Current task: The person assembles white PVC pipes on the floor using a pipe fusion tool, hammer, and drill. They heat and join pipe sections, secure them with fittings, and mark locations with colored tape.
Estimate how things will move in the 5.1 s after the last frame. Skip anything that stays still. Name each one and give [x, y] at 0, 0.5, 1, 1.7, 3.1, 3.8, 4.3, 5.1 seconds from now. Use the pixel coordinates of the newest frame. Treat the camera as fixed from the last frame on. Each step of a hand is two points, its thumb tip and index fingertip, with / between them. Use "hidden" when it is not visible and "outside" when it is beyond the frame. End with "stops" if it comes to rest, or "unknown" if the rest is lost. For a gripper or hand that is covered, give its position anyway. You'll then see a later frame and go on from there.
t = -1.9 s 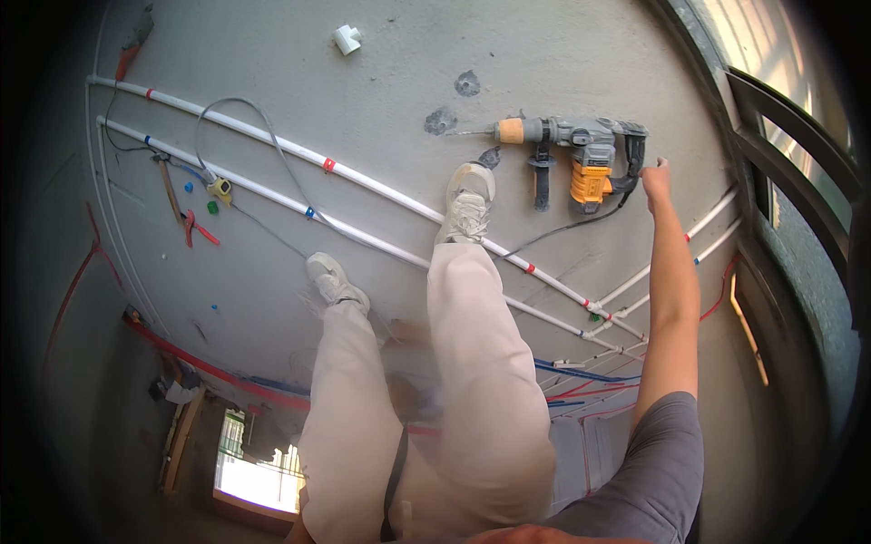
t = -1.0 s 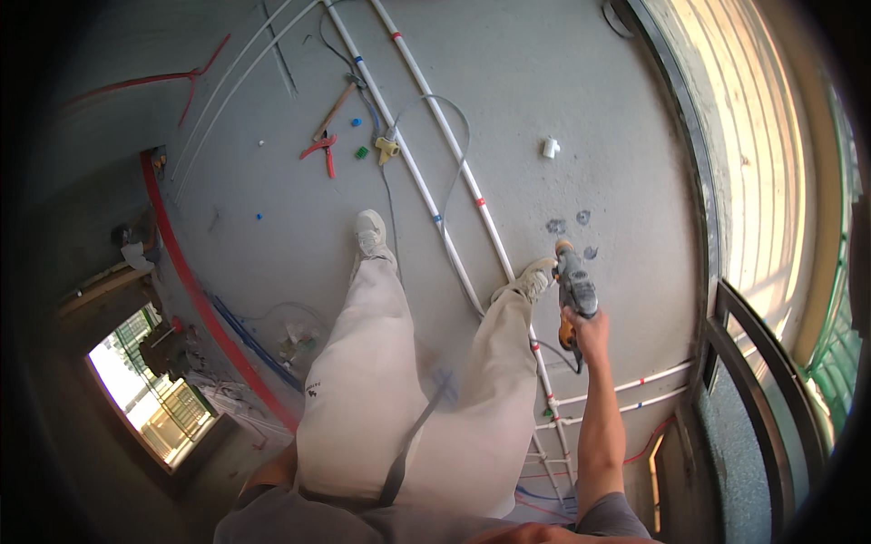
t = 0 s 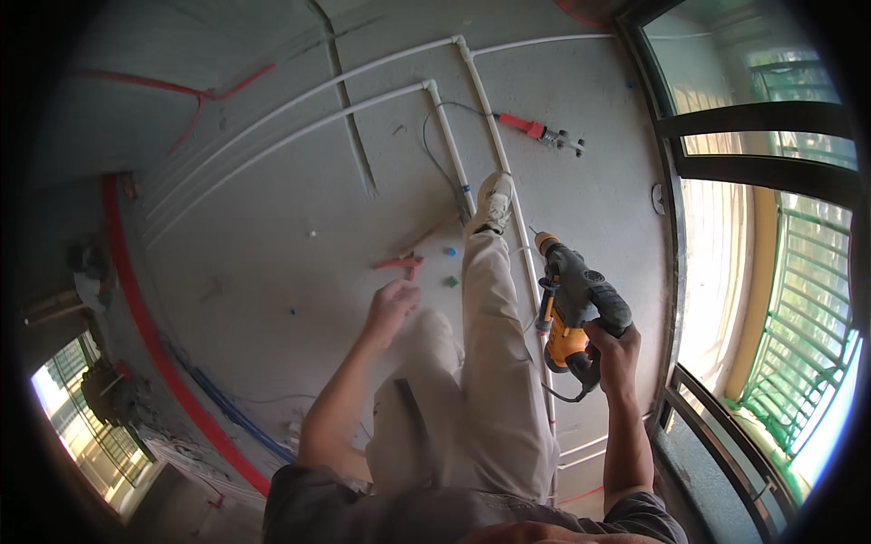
gray and orange hammer drill: [577, 299] [521, 127] [474, 69] [414, 56] [423, 37] [432, 59] [432, 68] [427, 73]
left hand: [416, 291]/[417, 291] [491, 88]/[515, 106] [463, 47]/[485, 54] [451, 30]/[445, 44] [462, 25]/[455, 34] [475, 47]/[464, 58] [473, 58]/[463, 68] [469, 65]/[461, 72]
right hand: [593, 326]/[593, 328] [534, 114]/[544, 114] [469, 34]/[489, 43] [417, 10]/[430, 15] outside/[441, 2] [438, 20]/[448, 28] [439, 29]/[449, 37] [434, 34]/[441, 42]

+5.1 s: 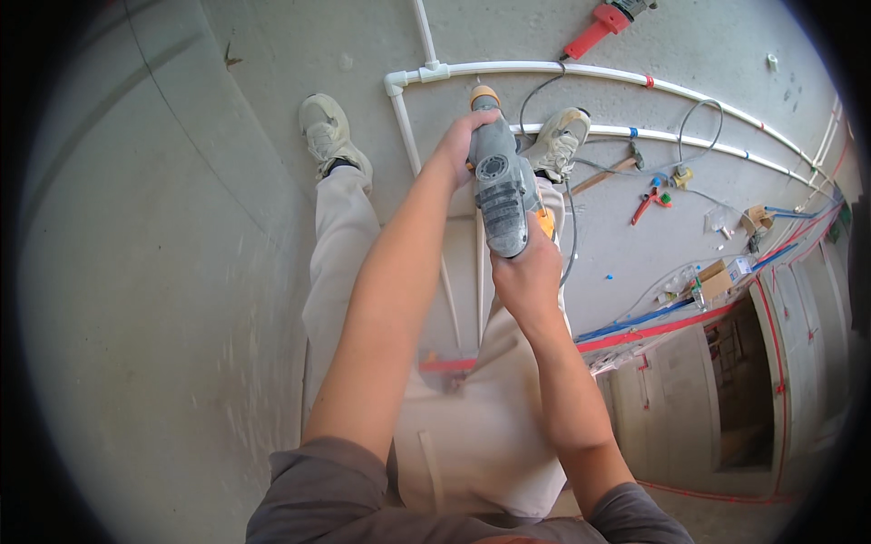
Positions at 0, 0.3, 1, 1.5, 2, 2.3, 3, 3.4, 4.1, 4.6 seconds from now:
gray and orange hammer drill: [502, 181] [497, 170] [499, 150] [505, 139] [502, 142] [500, 144] [510, 169] [480, 217] [434, 157] [435, 150]
left hand: [494, 110]/[503, 122] [488, 104]/[498, 117] [486, 95]/[494, 107] [488, 88]/[500, 99] [485, 90]/[496, 102] [484, 90]/[498, 101] [485, 109]/[500, 120] [445, 143]/[469, 151] [409, 97]/[433, 104] [407, 92]/[432, 102]
right hand: [497, 241]/[511, 226] [493, 233]/[506, 220] [488, 214]/[505, 193] [504, 198]/[520, 180] [500, 202]/[515, 182] [496, 204]/[512, 178] [509, 233]/[523, 219] [500, 300]/[501, 275] [450, 229]/[451, 210] [442, 217]/[451, 198]

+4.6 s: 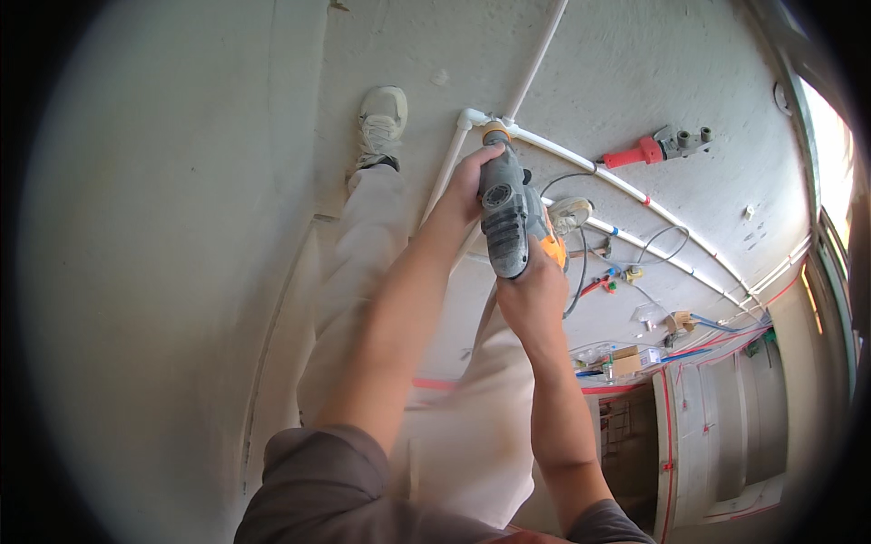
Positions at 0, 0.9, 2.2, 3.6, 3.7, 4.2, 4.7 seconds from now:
gray and orange hammer drill: [509, 207] [509, 203] [506, 191] [492, 237] [494, 271] [613, 327] [591, 333]
left hand: [499, 144]/[510, 160] [497, 144]/[508, 154] [490, 132]/[501, 140] [482, 162]/[493, 174] [476, 188]/[488, 200] [436, 236]/[420, 225] [475, 255]/[457, 236]
right hand: [506, 265]/[518, 253] [504, 260]/[513, 248] [497, 240]/[509, 230] [484, 310]/[492, 297] [489, 352]/[496, 337] [592, 368]/[604, 356] [600, 340]/[600, 343]

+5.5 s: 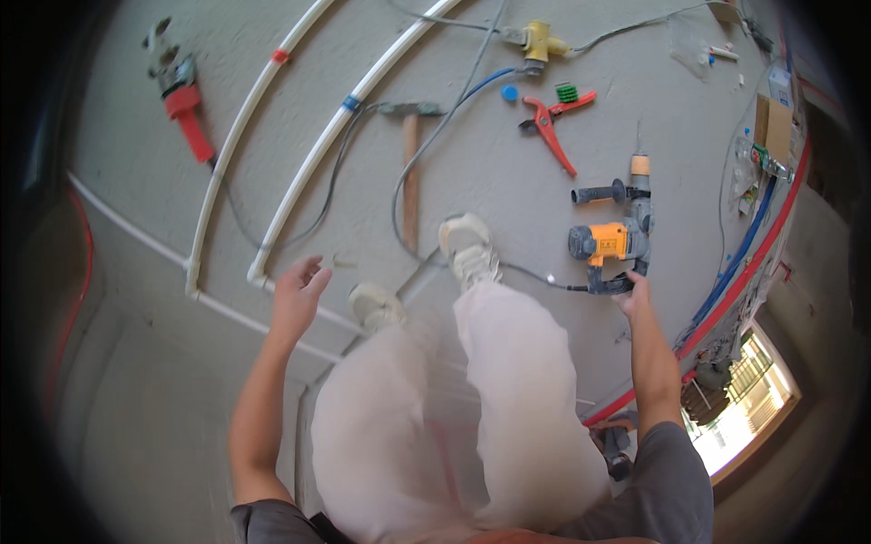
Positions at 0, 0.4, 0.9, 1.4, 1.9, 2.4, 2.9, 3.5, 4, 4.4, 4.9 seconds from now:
wooden-handled hammer: [411, 166] [411, 166] [411, 166] [411, 166] [411, 166] [413, 152] [353, 104] [216, 222] [217, 243] [223, 237] [203, 251]
cluster of green wall plugs: [566, 92] [561, 91] [360, 203] [346, 211] [356, 212] [380, 226] stops
single green wall plug: hidden hidden hidden hidden hidden [356, 184] hidden hidden [213, 235] stops
left hand: [324, 272]/[318, 262] [393, 184]/[391, 165] [378, 211]/[358, 187] [355, 226]/[356, 206] [357, 226]/[344, 200] [364, 195]/[351, 194] [237, 238]/[231, 234] [214, 233]/[212, 235] [213, 234]/[209, 239] [216, 240]/[209, 240] [200, 248]/[194, 248]
right hand: [623, 273]/[618, 271] [560, 99]/[570, 82] [361, 200]/[363, 183] [357, 208]/[354, 194] [362, 209]/[358, 194] [405, 127]/[433, 125] [349, 64]/[332, 44] [262, 219]/[263, 205] [255, 232]/[250, 221] [262, 226]/[257, 214] [241, 236]/[235, 225]

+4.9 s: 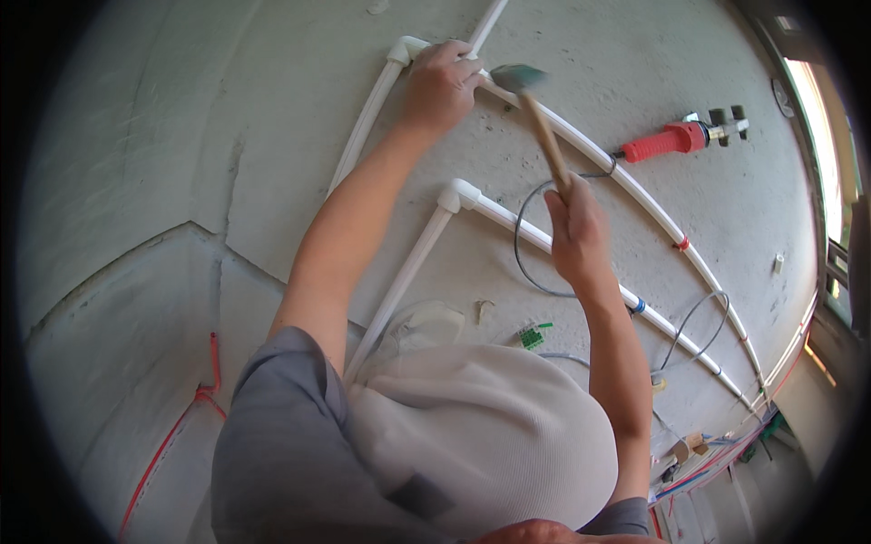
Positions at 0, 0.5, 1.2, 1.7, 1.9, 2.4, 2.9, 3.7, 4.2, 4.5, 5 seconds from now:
wooden-handled hammer: [544, 136] [543, 150] [632, 193] [557, 132] [546, 140] [545, 139] [546, 140] [550, 142] [505, 76] [505, 68] [479, 76]
single green wall plug: [544, 325] [544, 325] [500, 182] [439, 44] [444, 50] hidden hidden [442, 50] [442, 50] [442, 50] hidden
left hand: [480, 77]/[480, 67] [470, 73]/[469, 64] [539, 337]/[547, 329] [428, 40]/[428, 33] [435, 44]/[434, 40] [443, 53]/[433, 51] [439, 65]/[429, 57] [423, 50]/[415, 40] [425, 63]/[419, 44] stops
right hand: [547, 198]/[555, 184] [545, 196]/[554, 197] [608, 237]/[611, 233] [550, 177]/[557, 181] [539, 181]/[549, 188] [540, 186]/[549, 191] [540, 188]/[548, 194] [539, 186]/[547, 178] [502, 128]/[511, 111] [501, 122]/[512, 111] [504, 130]/[519, 128]

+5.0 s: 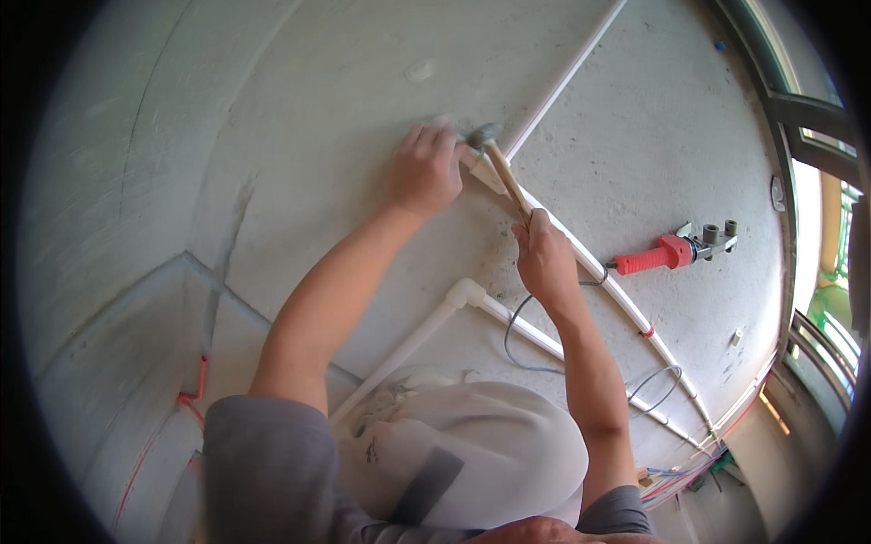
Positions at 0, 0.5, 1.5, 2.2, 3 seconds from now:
wooden-handled hammer: [506, 177] [553, 216] [520, 411] [520, 411] hidden
left hand: [458, 145]/[453, 131] [444, 142]/[439, 131] [439, 316]/[464, 287] outside [679, 492]/[678, 488]
right hand: [518, 235]/[532, 234] [550, 281]/[563, 277] [476, 495]/[486, 488] [505, 534]/[499, 531] [627, 472]/[626, 471]

